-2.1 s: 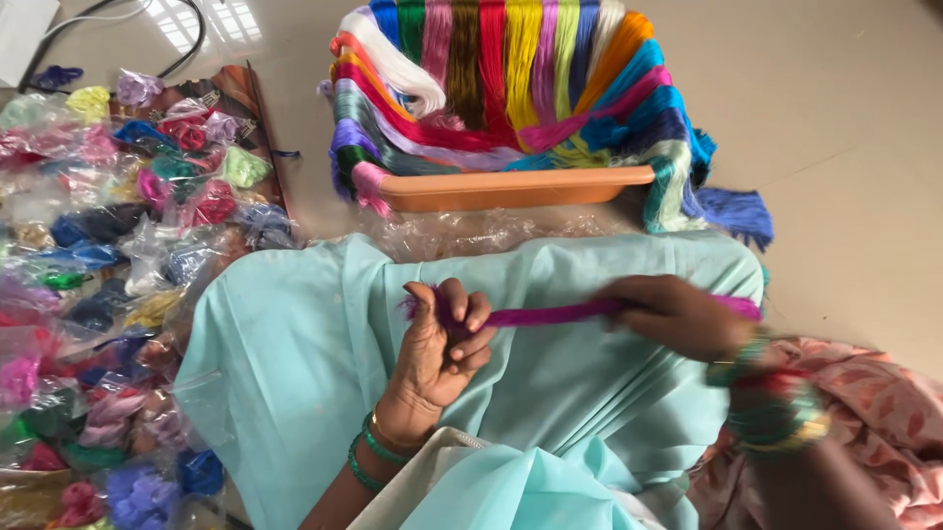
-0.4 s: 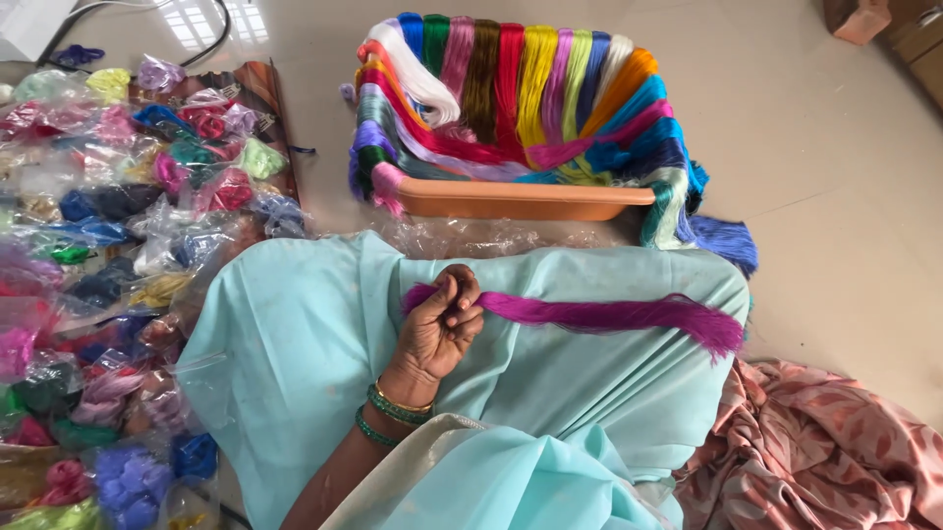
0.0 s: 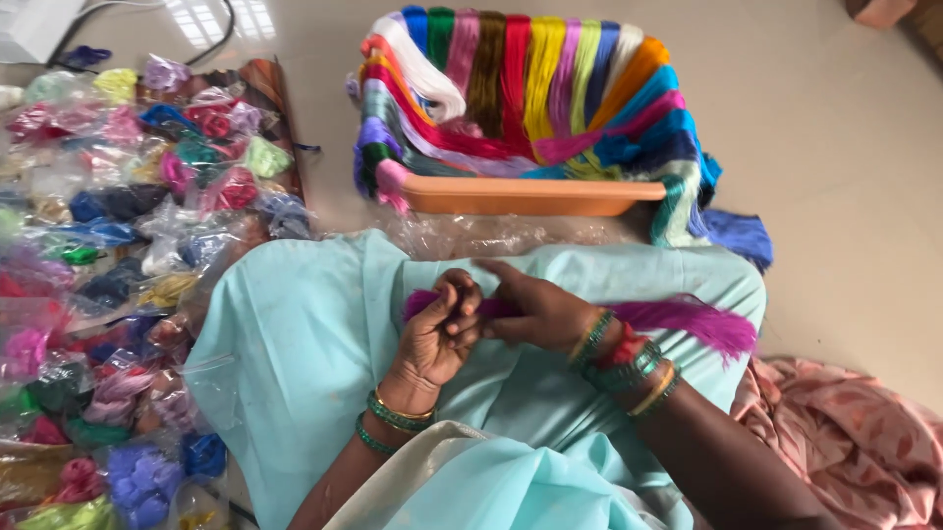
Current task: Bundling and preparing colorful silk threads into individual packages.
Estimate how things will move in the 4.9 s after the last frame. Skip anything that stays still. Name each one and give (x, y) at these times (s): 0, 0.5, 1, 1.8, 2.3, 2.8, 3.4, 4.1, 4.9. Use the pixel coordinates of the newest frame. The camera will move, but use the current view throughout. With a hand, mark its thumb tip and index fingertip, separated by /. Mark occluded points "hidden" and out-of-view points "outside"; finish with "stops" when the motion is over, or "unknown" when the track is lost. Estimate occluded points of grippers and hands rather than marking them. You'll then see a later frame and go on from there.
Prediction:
magenta silk thread bundle: (626, 315) (567, 317) (580, 310) (608, 307) (605, 310) (575, 316) (548, 297) (535, 318) (578, 317)
left hand: (448, 287)/(465, 285) (427, 280)/(443, 279) (438, 285)/(456, 280) (471, 292)/(477, 285) (477, 303)/(474, 290) (468, 296)/(471, 290) (475, 312)/(468, 298) (482, 314)/(478, 300) (480, 309)/(484, 297)

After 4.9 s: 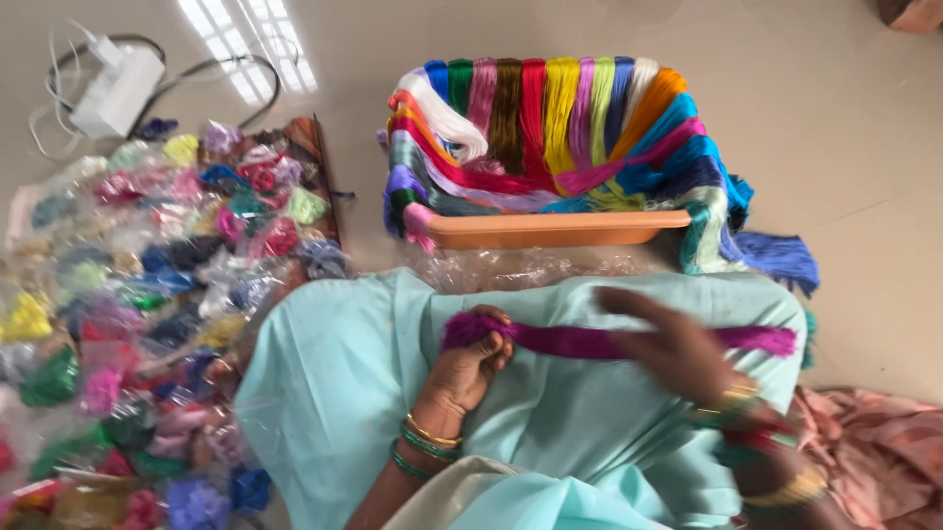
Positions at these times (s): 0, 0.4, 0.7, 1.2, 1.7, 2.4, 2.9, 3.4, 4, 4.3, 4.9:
magenta silk thread bundle: (597, 343) (599, 336) (618, 354) (570, 332) (602, 346) (632, 349) (632, 345) (604, 348) (612, 318) (612, 352) (612, 330)
left hand: (498, 337)/(503, 325) (486, 341)/(489, 331) (493, 336)/(498, 328) (488, 333)/(503, 329) (479, 327)/(496, 323) (499, 333)/(512, 333) (486, 327)/(501, 330) (480, 327)/(497, 326) (477, 333)/(494, 332) (484, 334)/(502, 332) (476, 332)/(493, 331)
right hand: (629, 342)/(612, 296) (731, 339)/(706, 334) (824, 343)/(813, 317) (608, 347)/(587, 327) (742, 335)/(734, 296) (823, 356)/(793, 334) (546, 350)/(509, 308) (804, 346)/(805, 298) (732, 312)/(713, 303) (791, 313)/(787, 272) (793, 329)/(768, 311)

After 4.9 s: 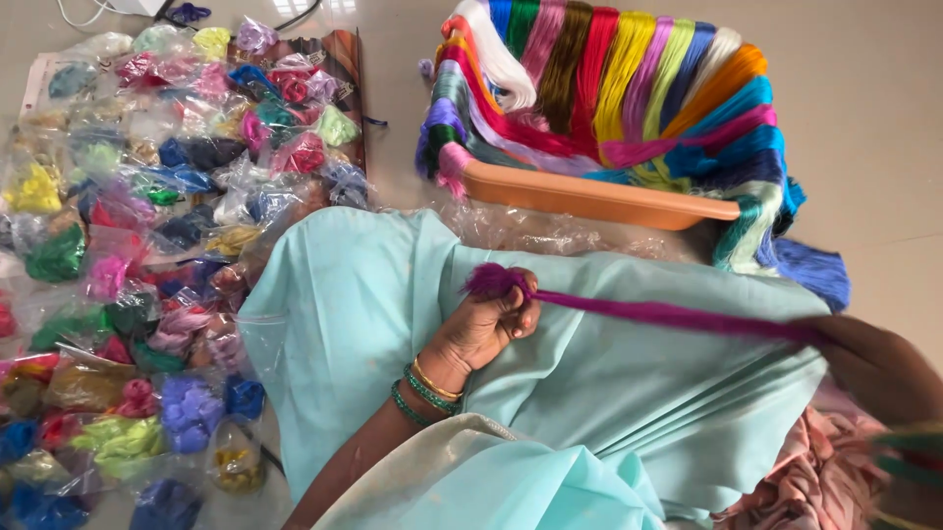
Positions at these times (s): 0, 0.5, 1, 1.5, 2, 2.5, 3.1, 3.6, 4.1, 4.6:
magenta silk thread bundle: (645, 314) (596, 321) (667, 332) (627, 320) (672, 326) (653, 311) (673, 322) (667, 328) (646, 333) (698, 341)
left hand: (512, 289)/(527, 292) (523, 297)/(536, 298) (545, 316)/(558, 317) (517, 287)/(531, 287) (538, 307)/(549, 308) (517, 287)/(532, 287) (512, 287)/(527, 288) (509, 287)/(522, 284) (515, 285)/(529, 273) (532, 304)/(548, 291)
right hand: (828, 347)/(805, 325) (612, 308)/(606, 238) (805, 345)/(773, 299) (657, 323)/(676, 255) (807, 330)/(796, 290) (712, 339)/(730, 275) (871, 359)/(847, 331) (557, 316)/(544, 268) (872, 387)/(862, 359) (533, 340)/(522, 271)

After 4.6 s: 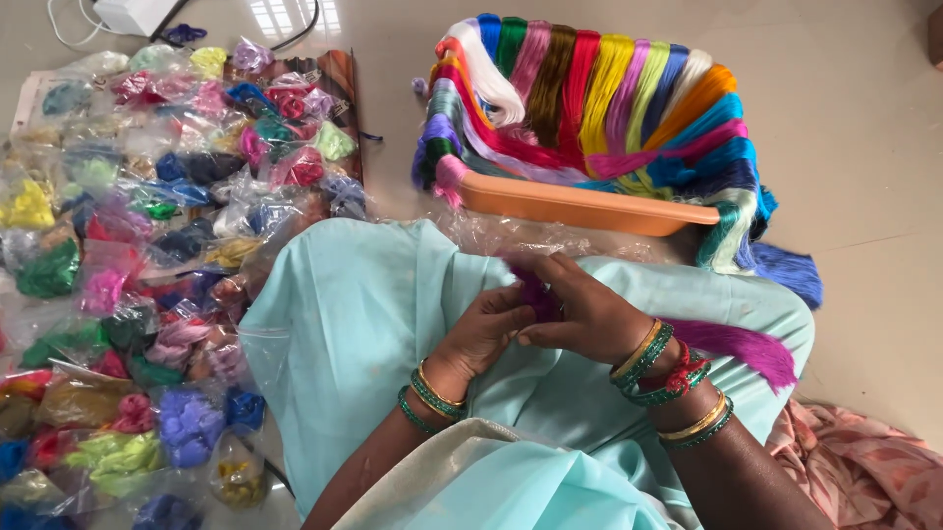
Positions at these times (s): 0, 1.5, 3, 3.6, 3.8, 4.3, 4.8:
magenta silk thread bundle: (681, 333) (624, 327) (554, 346) (562, 335) (544, 353) (537, 362) (530, 362)
left hand: (525, 306)/(539, 293) (508, 316)/(499, 313) (541, 333)/(561, 330) (551, 346)/(563, 345) (536, 333)/(552, 331) (535, 337)/(545, 335) (531, 338)/(542, 335)
right hand: (528, 337)/(516, 272) (788, 340)/(792, 295) (560, 333)/(540, 298) (573, 332)/(559, 319) (578, 356)/(543, 316) (569, 361)/(548, 344) (565, 367)/(538, 345)

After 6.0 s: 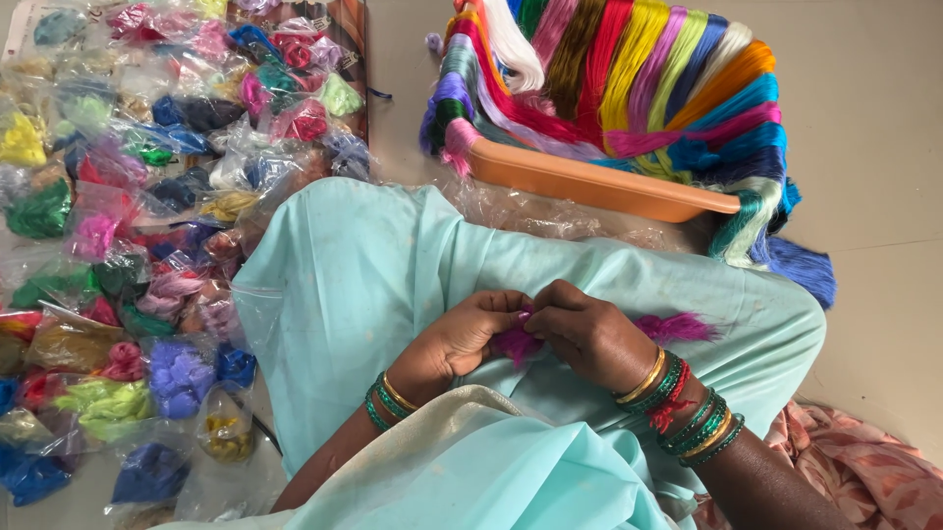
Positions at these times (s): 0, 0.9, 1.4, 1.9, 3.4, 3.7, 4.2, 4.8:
magenta silk thread bundle: (519, 340) (547, 302) (559, 304) (558, 289) (581, 287) (570, 277) (542, 314) (511, 302)
left hand: (526, 313)/(538, 312) (533, 302)/(539, 293) (544, 307)/(539, 303) (491, 271)/(486, 263) (502, 301)/(500, 296) (517, 294)/(515, 314) (534, 308)/(549, 307) (499, 305)/(510, 319)
right hand: (548, 341)/(529, 327) (548, 310)/(556, 299) (557, 302)/(562, 278) (585, 314)/(583, 306) (665, 293)/(656, 273) (640, 301)/(641, 293) (579, 336)/(556, 304) (527, 339)/(509, 318)

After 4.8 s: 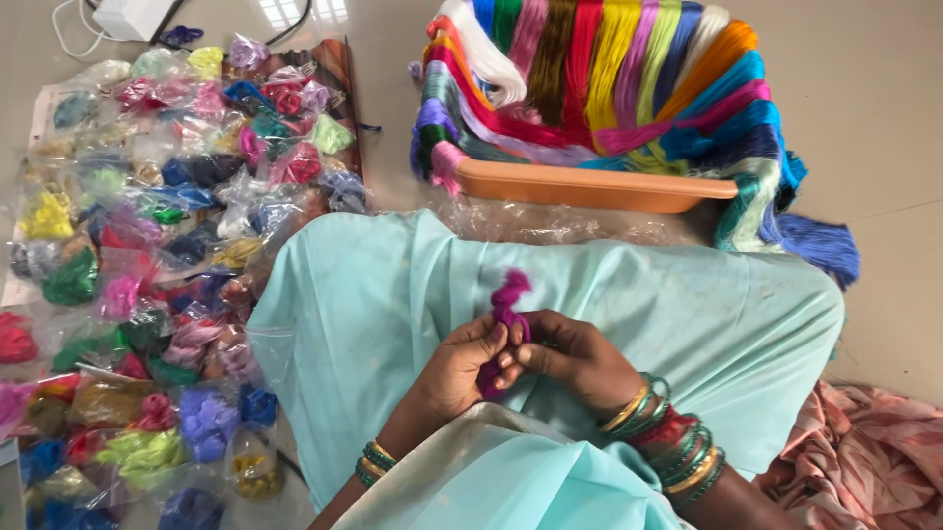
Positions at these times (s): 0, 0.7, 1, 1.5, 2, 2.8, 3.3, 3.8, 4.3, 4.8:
magenta silk thread bundle: (505, 317) (508, 328) (510, 319) (518, 339) (524, 344) (524, 349) (524, 330) (529, 320) (548, 353) (553, 327)
left hand: (494, 321)/(507, 334) (512, 347)/(518, 350) (516, 340)/(529, 344) (518, 356)/(513, 341) (516, 350)/(507, 341) (514, 337)/(528, 337) (509, 323)/(522, 328) (497, 327)/(500, 323) (533, 356)/(520, 344) (531, 350)/(528, 328)
right hand: (524, 353)/(506, 332) (540, 359)/(542, 345) (541, 360)/(520, 321) (539, 365)/(528, 338) (544, 352)/(538, 333) (541, 357)/(531, 330) (535, 345)/(541, 315) (605, 319)/(604, 306) (583, 390)/(561, 321) (590, 331)/(578, 324)

